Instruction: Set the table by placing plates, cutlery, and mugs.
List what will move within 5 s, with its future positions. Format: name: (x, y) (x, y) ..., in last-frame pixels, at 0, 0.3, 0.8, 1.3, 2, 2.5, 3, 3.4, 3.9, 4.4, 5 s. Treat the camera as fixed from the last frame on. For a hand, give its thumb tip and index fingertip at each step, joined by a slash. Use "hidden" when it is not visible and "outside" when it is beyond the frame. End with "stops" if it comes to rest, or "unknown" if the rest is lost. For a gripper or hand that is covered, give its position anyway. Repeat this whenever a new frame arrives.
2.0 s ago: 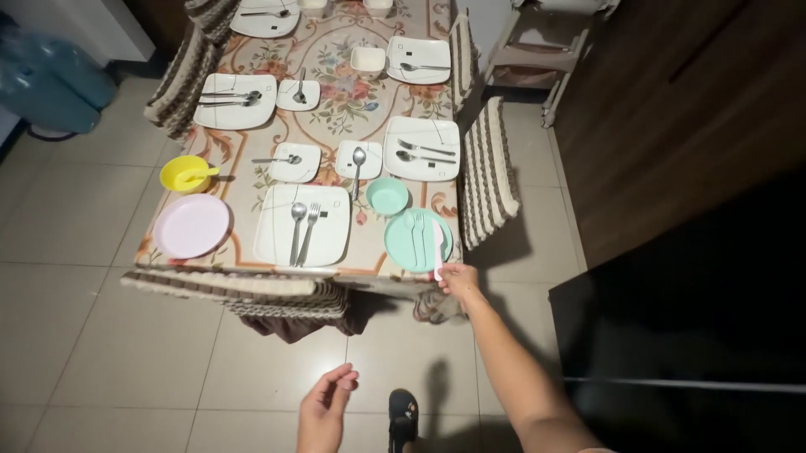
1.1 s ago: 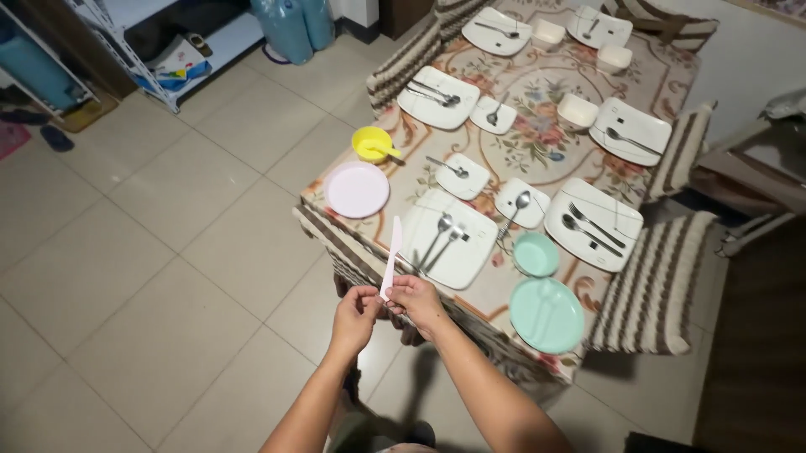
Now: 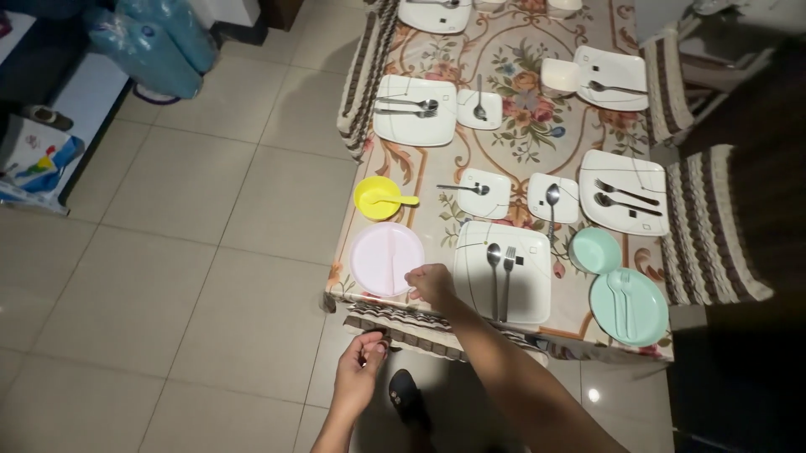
left hand: (382, 347)/(383, 338) (469, 368)/(471, 357) outside outside outside outside outside outside unknown
right hand: (408, 279)/(411, 282) (515, 324)/(508, 324) outside outside outside outside outside outside outside outside outside

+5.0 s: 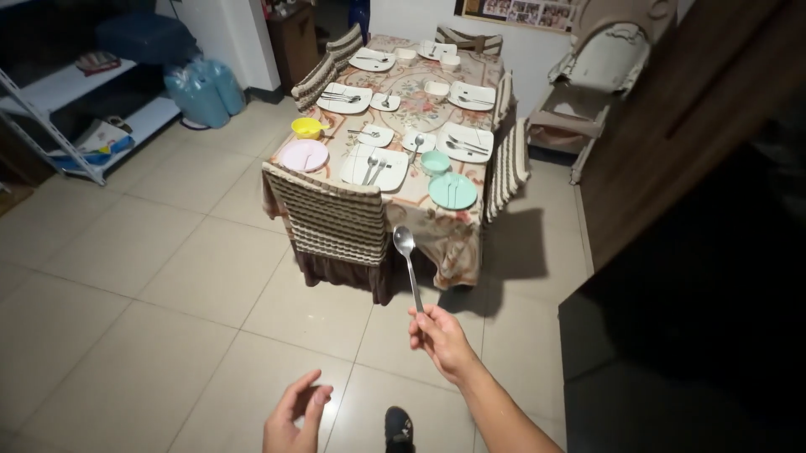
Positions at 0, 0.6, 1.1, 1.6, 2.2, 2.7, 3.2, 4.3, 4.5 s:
long metal spoon: (411, 271) (404, 158) (418, 121) (446, 89) (444, 98) stops
left hand: (321, 388)/(317, 371) (323, 239)/(324, 234) (363, 163)/(366, 163) (405, 142)/(406, 142) (406, 141)/(407, 143) (411, 121)/(415, 124) (412, 173)/(420, 178) outside outside
right hand: (420, 314)/(411, 313) (405, 182)/(400, 185) (416, 140)/(412, 144) (446, 103)/(443, 104) (446, 105)/(442, 111) (467, 116)/(457, 122) (471, 190)/(465, 192) outside outside

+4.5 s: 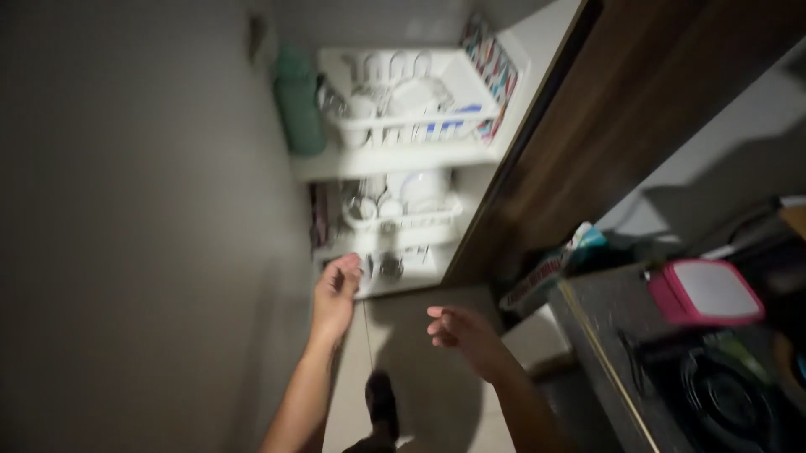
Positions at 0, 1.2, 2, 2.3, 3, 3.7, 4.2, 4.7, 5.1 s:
shiny metal spoon: hidden (336, 211) outside hidden hidden hidden hidden hidden hidden
left hand: (357, 272)/(359, 262) (329, 217)/(298, 193) outside unknown
right hand: (448, 315)/(433, 313) (386, 246)/(369, 236) outside outside unknown

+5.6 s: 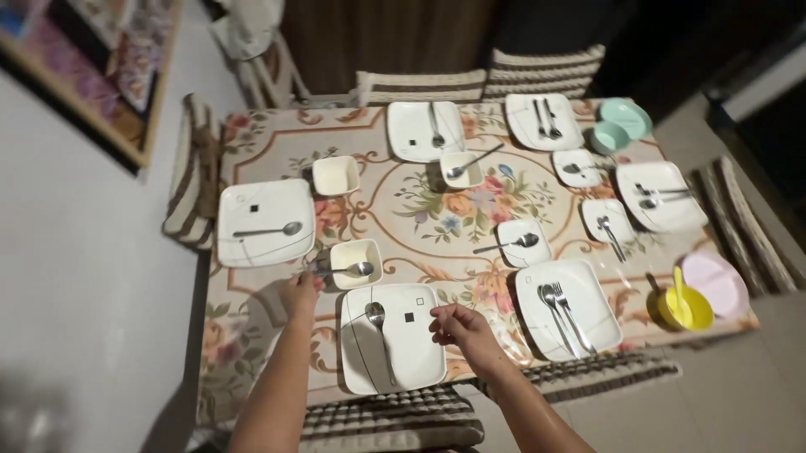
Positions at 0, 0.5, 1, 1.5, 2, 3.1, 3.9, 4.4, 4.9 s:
left hand: (309, 266)/(316, 271) (400, 317)/(397, 310) (762, 421)/(760, 411) outside outside outside outside outside outside
right hand: (442, 311)/(433, 313) (525, 339)/(513, 334) outside outside outside outside outside outside outside

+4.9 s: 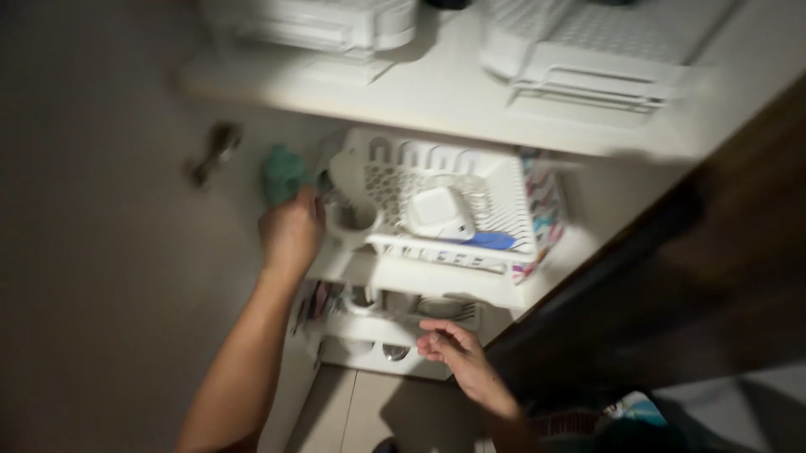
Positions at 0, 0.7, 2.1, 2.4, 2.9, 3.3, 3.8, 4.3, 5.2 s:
metal spoon with decorative handle: (322, 208) outside outside outside outside outside outside outside hidden
left hand: (312, 207)/(305, 208) outside outside outside outside outside outside outside outside
right hand: (429, 336)/(418, 328) outside outside outside outside outside outside outside outside

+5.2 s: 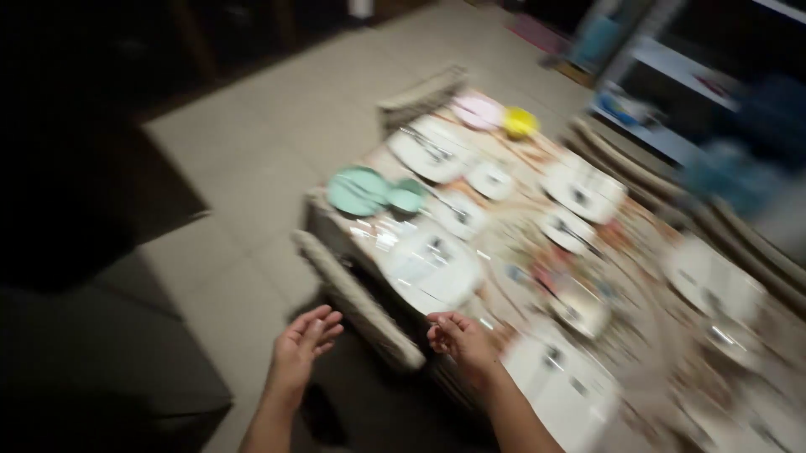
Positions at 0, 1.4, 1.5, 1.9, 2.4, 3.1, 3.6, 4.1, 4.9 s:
left hand: (317, 322)/(328, 311) outside/(1, 122) outside outside outside outside outside outside outside
right hand: (440, 317)/(429, 318) (14, 80)/(17, 92) (2, 63)/(7, 76) outside outside outside outside outside outside

